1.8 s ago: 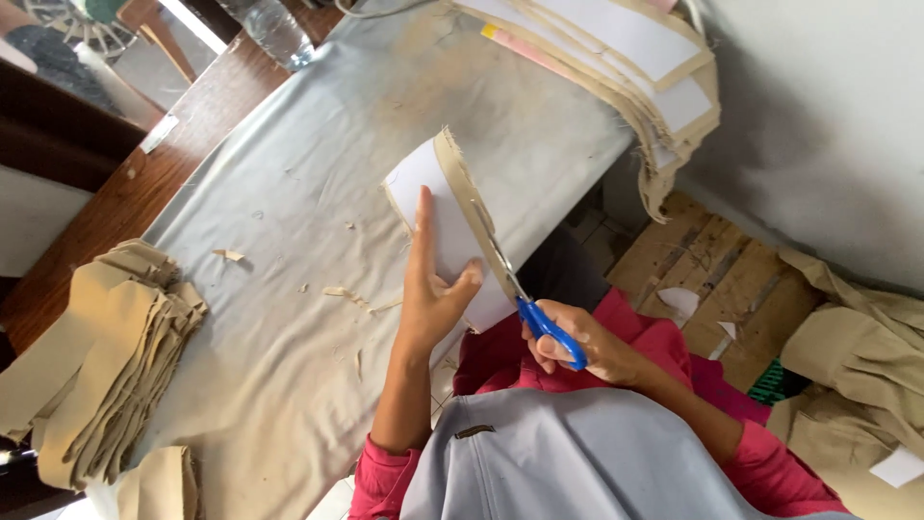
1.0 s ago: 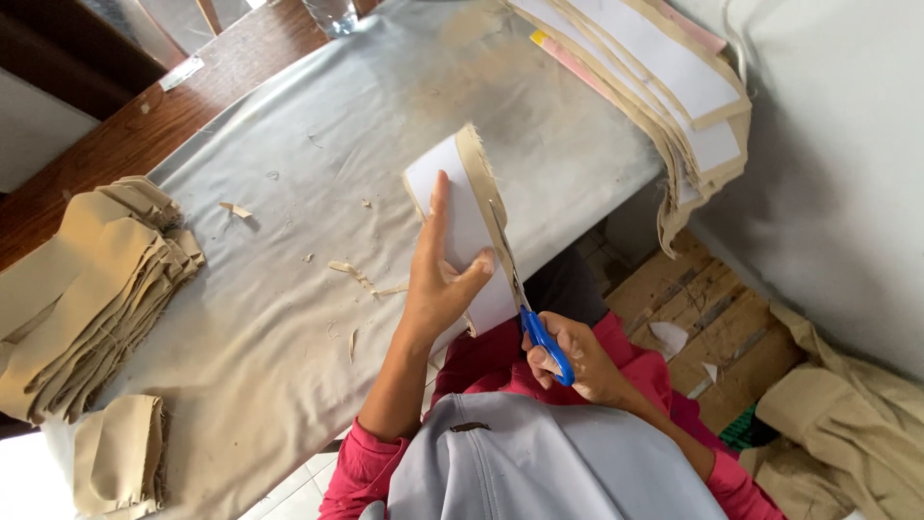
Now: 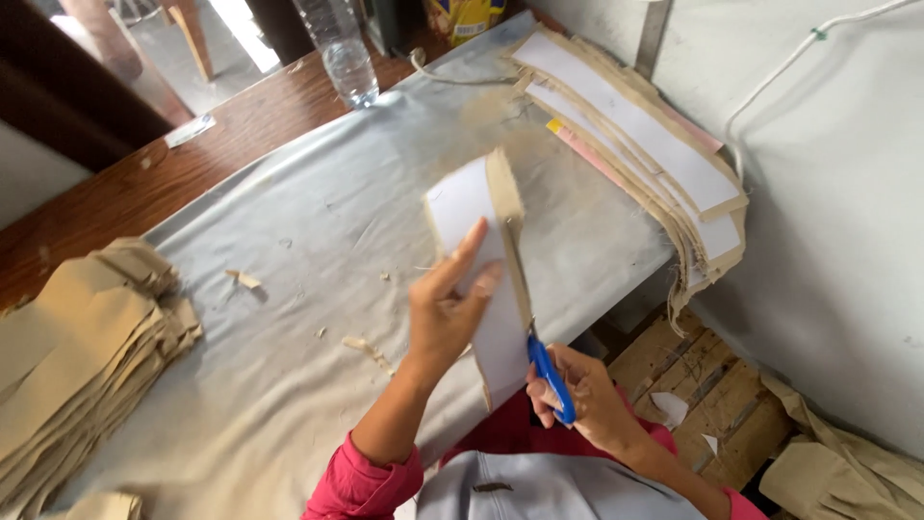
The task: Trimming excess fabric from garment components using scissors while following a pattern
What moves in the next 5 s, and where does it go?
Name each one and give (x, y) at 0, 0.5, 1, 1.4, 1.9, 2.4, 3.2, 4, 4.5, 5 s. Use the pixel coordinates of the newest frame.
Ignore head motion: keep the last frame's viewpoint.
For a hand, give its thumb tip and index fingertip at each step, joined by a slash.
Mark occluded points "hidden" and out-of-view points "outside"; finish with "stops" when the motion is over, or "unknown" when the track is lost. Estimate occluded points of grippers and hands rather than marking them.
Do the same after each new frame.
blue-handled scissors: (531, 332) (527, 332) (515, 332) (522, 339) (525, 343) (537, 342) (545, 342) (556, 338) (660, 239) (803, 152)
beige fabric piece with white interfacing: (484, 267) (464, 251) (447, 251) (461, 260) (460, 262) (477, 274) (491, 304) (500, 316) (520, 339) (502, 210)
left hand: (499, 277)/(480, 227) (486, 298)/(450, 212) (455, 271)/(435, 226) (467, 300)/(453, 226) (471, 306)/(462, 235) (490, 319)/(479, 256) (493, 328)/(498, 263) (496, 344)/(509, 282) (505, 375)/(527, 298) (382, 250)/(363, 218)
right hand: (529, 384)/(533, 388) (516, 384)/(516, 378) (506, 387)/(512, 387) (506, 388)/(512, 383) (505, 387)/(507, 386) (512, 391)/(520, 392) (517, 388)/(520, 387) (529, 392)/(529, 386) (598, 311)/(589, 296) (666, 172)/(688, 165)

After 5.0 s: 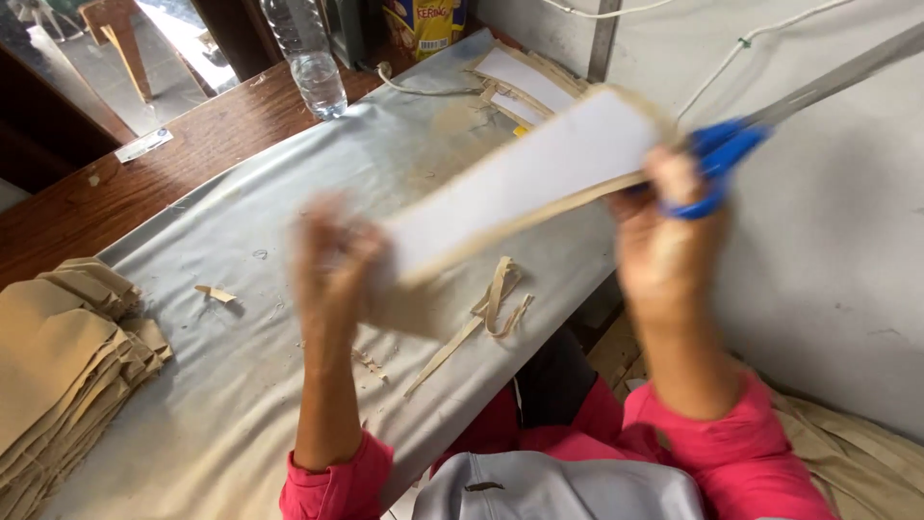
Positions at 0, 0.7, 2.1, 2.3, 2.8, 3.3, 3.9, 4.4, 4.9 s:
blue-handled scissors: (758, 126) (540, 233) (508, 335) (505, 338) (506, 336) (502, 337) (490, 323) (491, 316) (487, 316)
beige fabric piece with white interfacing: (498, 195) (360, 249) (318, 225) (315, 227) (318, 227) (308, 228) (329, 233) stops
left hand: (380, 241)/(357, 213) (494, 253)/(496, 252) (417, 226)/(427, 227) (417, 224)/(427, 225) (420, 228)/(428, 228) (413, 226)/(431, 233) (427, 237)/(441, 241) (431, 244)/(433, 236) (431, 245)/(433, 236)
right hand: (645, 151)/(662, 145) (494, 278)/(509, 272) (518, 388)/(516, 384) (516, 391)/(516, 388) (513, 391)/(520, 392) (509, 391)/(519, 394) (500, 382)/(493, 379) (492, 373)/(488, 370) (487, 371)/(485, 371)

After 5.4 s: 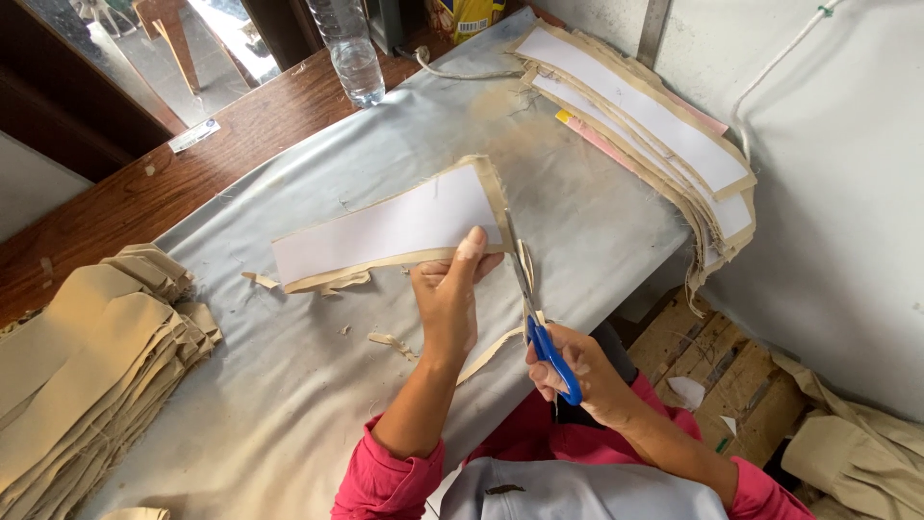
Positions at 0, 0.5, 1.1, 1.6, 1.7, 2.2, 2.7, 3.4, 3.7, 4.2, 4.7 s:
blue-handled scissors: (531, 312) (541, 310) (553, 302) (559, 292) (559, 292) (567, 289) (564, 295) (510, 240) (513, 233) (551, 381) (715, 287)
beige fabric piece with white interfacing: (378, 230) (389, 232) (406, 237) (411, 238) (413, 239) (416, 245) (416, 249) (371, 285) (315, 380) (298, 368) (147, 214)
left hand: (479, 235)/(483, 230) (494, 237)/(509, 241) (517, 249)/(530, 264) (522, 256)/(521, 294) (524, 256)/(520, 296) (540, 256)/(528, 291) (531, 262)/(522, 285) (458, 309)/(465, 335) (389, 452)/(392, 447) (305, 389)/(260, 386) (161, 334)/(130, 251)
right hand: (526, 368)/(527, 365) (532, 361)/(543, 367) (541, 352)/(550, 363) (544, 341)/(549, 352) (544, 343)/(549, 353) (553, 339)/(552, 348) (548, 342)/(555, 357) (533, 290)/(543, 266) (513, 282)/(528, 267) (583, 441)/(572, 425) (701, 332)/(699, 325)

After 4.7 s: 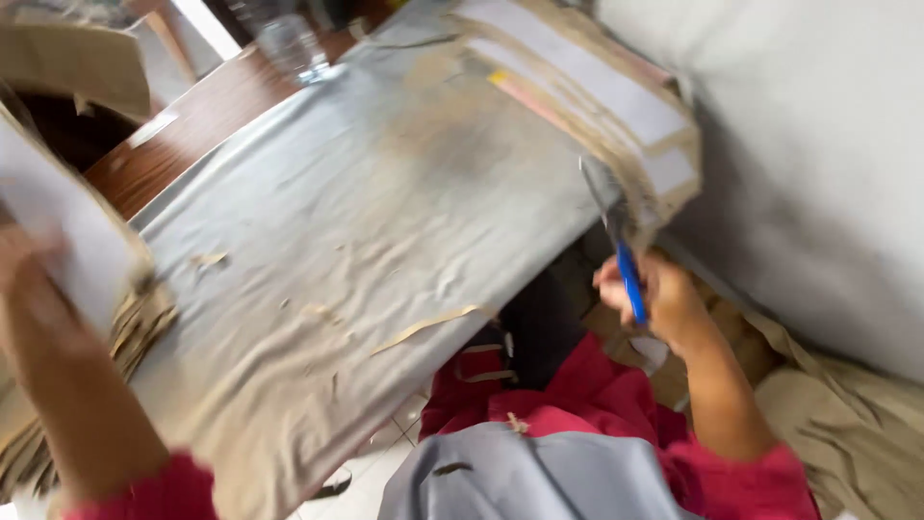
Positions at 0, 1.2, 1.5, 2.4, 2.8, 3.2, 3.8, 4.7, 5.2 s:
blue-handled scissors: (619, 243) (674, 371) (633, 354) (493, 283) (471, 325) stops
beige fabric piece with white interfacing: (51, 202) (219, 276) stops
beige fabric piece with white interfacing: (585, 65) (534, 261) (505, 243) (354, 287) (365, 286) (364, 294) (361, 297) (361, 300) (368, 307)
left hand: (87, 307)/(52, 236) (493, 292)/(560, 305) (490, 327)/(490, 291) (380, 260)/(413, 248) (400, 276)/(407, 263) (395, 286)/(400, 265) (395, 285)/(394, 264) (404, 286)/(399, 268) (422, 297)/(423, 281)
right hand: (606, 288)/(604, 281) (655, 348)/(625, 333) (585, 349)/(569, 324) (486, 328)/(493, 316) (468, 371)/(470, 361) (461, 366)/(459, 362) (464, 370)/(474, 375) (458, 365)/(475, 378) (456, 359)/(468, 369)

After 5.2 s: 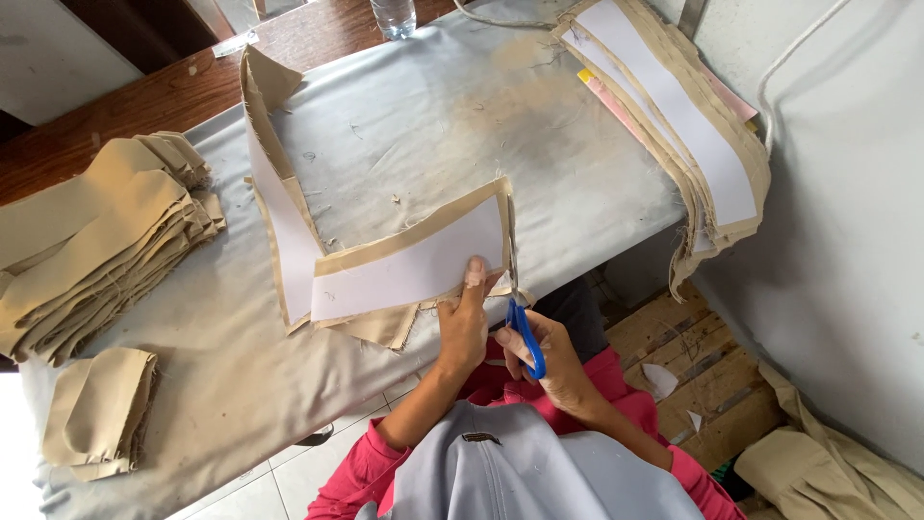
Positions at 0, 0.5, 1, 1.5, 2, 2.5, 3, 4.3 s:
blue-handled scissors: (515, 298) (520, 294) (520, 303) (528, 296) (538, 293) (531, 294) (532, 298) (509, 323)
beige fabric piece with white interfacing: (401, 269) (408, 273) (408, 273) (413, 277) (410, 277) (412, 284) (404, 263) (413, 203)
left hand: (480, 263)/(479, 250) (486, 276)/(483, 261) (485, 272)/(482, 254) (490, 287)/(494, 277) (490, 283)/(484, 265) (492, 284)/(487, 267) (485, 274)/(475, 258) (450, 240)/(450, 231)
right hand: (497, 331)/(506, 344) (500, 335)/(504, 340) (499, 335)/(509, 353) (507, 333)/(515, 346) (515, 331)/(518, 338) (513, 334)/(518, 347) (512, 338)/(520, 353) (497, 363)/(502, 371)

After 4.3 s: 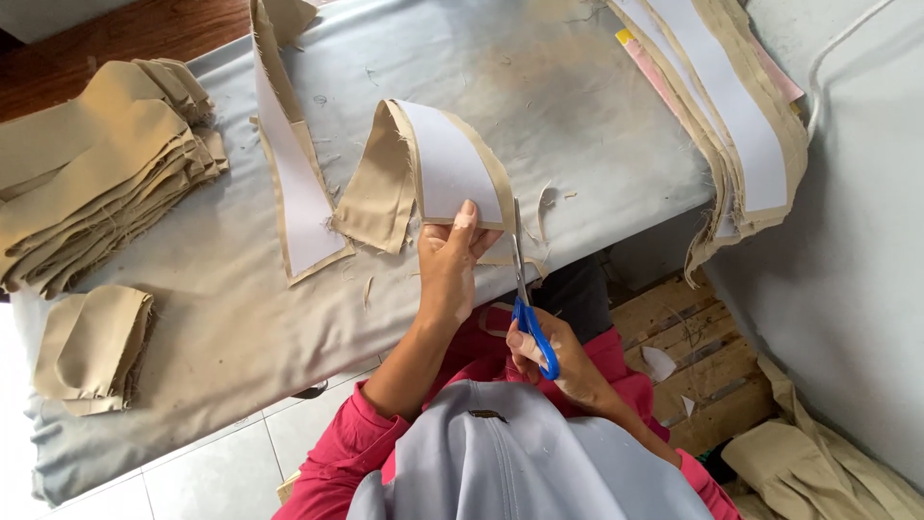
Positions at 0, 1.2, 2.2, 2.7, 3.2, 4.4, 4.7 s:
blue-handled scissors: (521, 293) (521, 292) (527, 287) (521, 287) (522, 320) (578, 242) (554, 234)
beige fabric piece with white interfacing: (433, 156) (434, 152) (450, 160) (444, 159) (423, 150) (455, 187) (444, 205)
left hand: (470, 199)/(469, 191) (470, 199)/(470, 192) (488, 214)/(485, 202) (473, 210)/(474, 196) (440, 193)/(439, 182) (494, 268)/(488, 258) (471, 236)/(415, 197)
right hand: (505, 333)/(509, 340) (503, 329)/(514, 339) (505, 324)/(514, 334) (503, 331)/(516, 342) (510, 358)/(525, 366) (532, 277)/(540, 274) (515, 280)/(526, 271)

